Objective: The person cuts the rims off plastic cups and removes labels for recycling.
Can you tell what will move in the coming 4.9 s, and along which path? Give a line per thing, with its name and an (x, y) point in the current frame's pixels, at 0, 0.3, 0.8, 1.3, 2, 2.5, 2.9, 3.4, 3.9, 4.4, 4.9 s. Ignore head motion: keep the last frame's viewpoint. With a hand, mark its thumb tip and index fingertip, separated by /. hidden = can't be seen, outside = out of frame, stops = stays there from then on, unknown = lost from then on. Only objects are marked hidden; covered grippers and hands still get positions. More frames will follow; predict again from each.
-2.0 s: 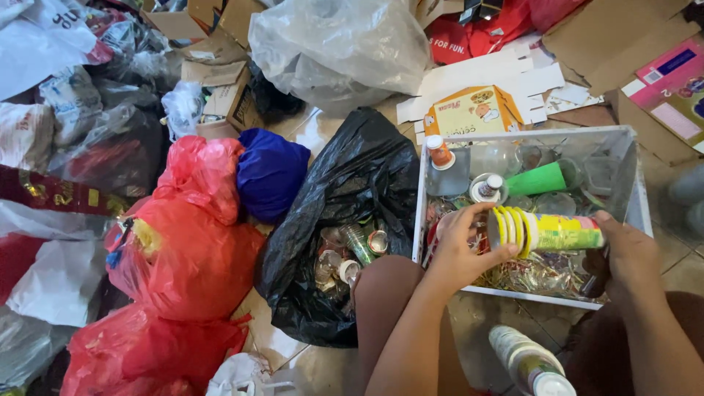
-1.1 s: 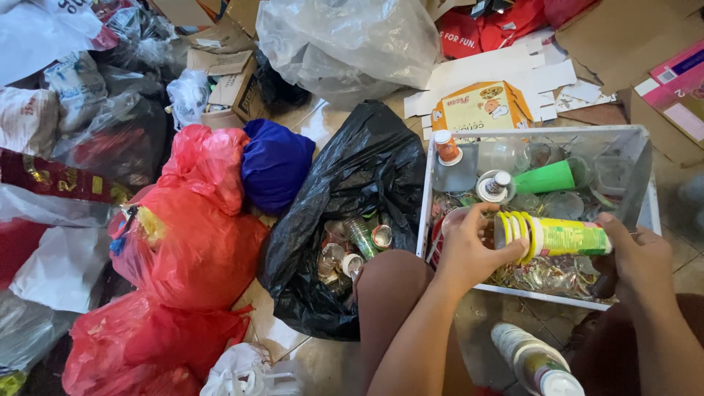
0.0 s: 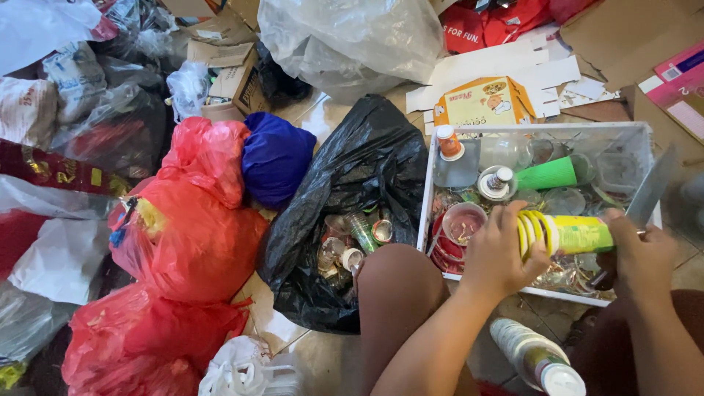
kitchen knife: (640, 208) (643, 208) (646, 209) (645, 210) (651, 211) (663, 218) (666, 213) (671, 208) (674, 215) (637, 266) hidden
stack of yellow-green printed plastic cups: (563, 234) (562, 235) (564, 237) (561, 238) (566, 245) (573, 248) (600, 230) (591, 240) (586, 241) (642, 219) (659, 265)
left hand: (537, 245)/(520, 202) (532, 241)/(516, 205) (531, 238)/(518, 213) (524, 232)/(517, 218) (529, 235)/(523, 225) (530, 230)/(528, 232) (537, 228)/(529, 207) (558, 260)/(547, 209) (543, 248)/(532, 207) (487, 211)/(489, 194) (477, 200)/(485, 194)
right hand: (617, 216)/(616, 233) (615, 216)/(613, 232) (616, 218)/(612, 231) (616, 218)/(615, 235) (622, 223)/(626, 241) (632, 223)/(633, 239) (669, 224)/(653, 234) (661, 220)/(640, 224) (655, 223)/(648, 225) (692, 227)/(667, 214) (639, 245)/(627, 220)

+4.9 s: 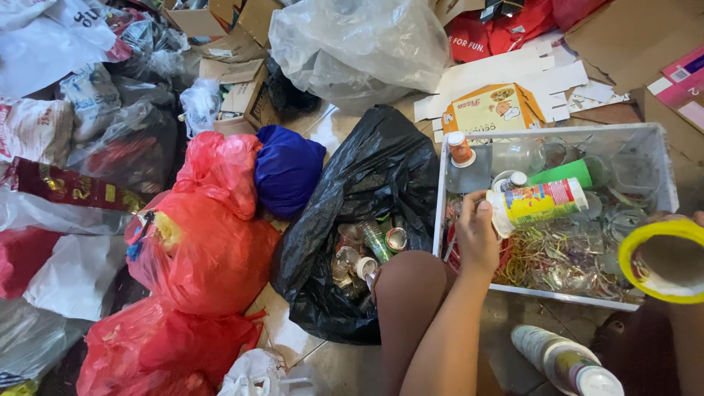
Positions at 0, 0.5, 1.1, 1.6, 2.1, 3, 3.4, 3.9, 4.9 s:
kitchen knife: hidden hidden (676, 219) (664, 259) (656, 216) (647, 214) (623, 217) (623, 217) (615, 222)
stack of yellow-green printed plastic cups: (671, 256) (671, 264) (631, 227) (618, 216) (558, 245) stops
yellow-green printed plastic cup: (537, 205) (538, 204) (491, 182) (495, 183) (542, 222) (575, 212) (564, 201) (570, 198) (551, 202)
left hand: (485, 201)/(492, 196) (489, 200)/(494, 195) (450, 196)/(482, 190) (456, 199)/(484, 192) (560, 239)/(536, 193) (560, 237)/(537, 209) (549, 219)/(570, 227) (558, 224)/(574, 234) (553, 225)/(566, 215)
right hand: (651, 241)/(636, 217) (676, 235)/(639, 225) (687, 210)/(660, 217) (646, 219)/(658, 209) (631, 221)/(627, 217) (614, 231)/(621, 224) (591, 239)/(594, 226) (591, 240)/(597, 231) (597, 236)/(593, 230)

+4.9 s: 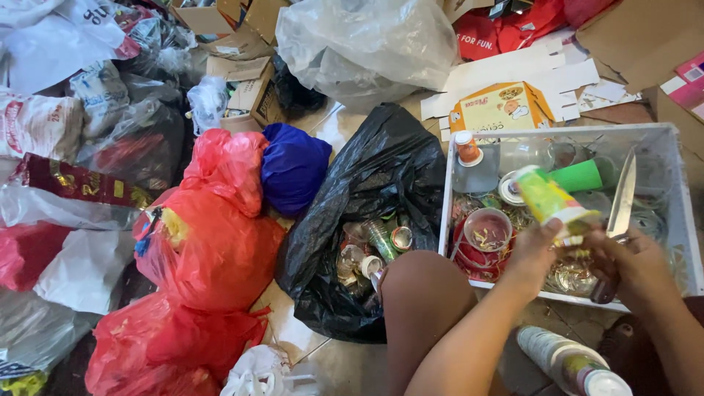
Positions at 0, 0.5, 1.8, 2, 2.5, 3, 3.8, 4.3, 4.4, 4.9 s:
kitchen knife: (618, 223) (580, 232) (570, 235) (570, 233) (570, 241) (569, 241) (567, 236) (573, 233) (580, 235) hidden
yellow-green printed plastic cup: (552, 202) (481, 190) (490, 194) (494, 195) (500, 193) (502, 193) (509, 197) (524, 195) (535, 197) (553, 209)
left hand: (554, 226)/(568, 216) (505, 203)/(497, 196) (493, 196)/(502, 195) (495, 198)/(505, 194) (496, 197)/(509, 200) (495, 196)/(508, 202) (499, 198)/(513, 202) (523, 210)/(527, 204) (545, 221)/(532, 206) (580, 237)/(562, 213)
right hand: (599, 237)/(595, 231) (597, 257)/(594, 224) (597, 262)/(578, 228) (601, 261)/(584, 229) (596, 259)/(578, 234) (595, 257)/(576, 230) (595, 260)/(577, 230) (585, 246)/(592, 252) (586, 246)/(590, 264) (590, 233)/(593, 274)

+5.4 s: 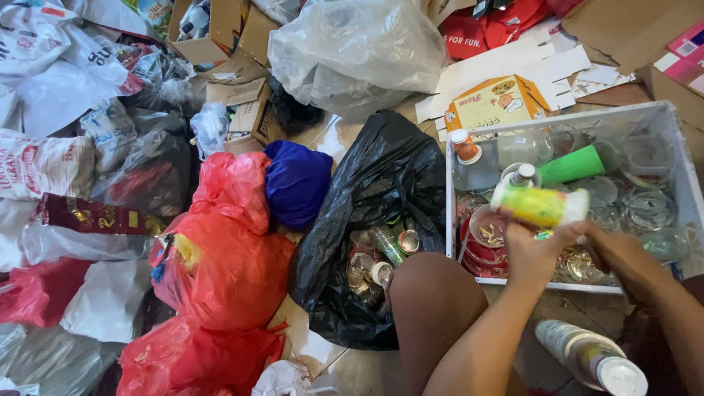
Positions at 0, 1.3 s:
yellow-green printed plastic cup: (540, 206) (500, 185)
left hand: (580, 228)/(561, 217) (512, 203)/(503, 188)
right hand: (586, 220)/(602, 264) (598, 239)/(594, 241)

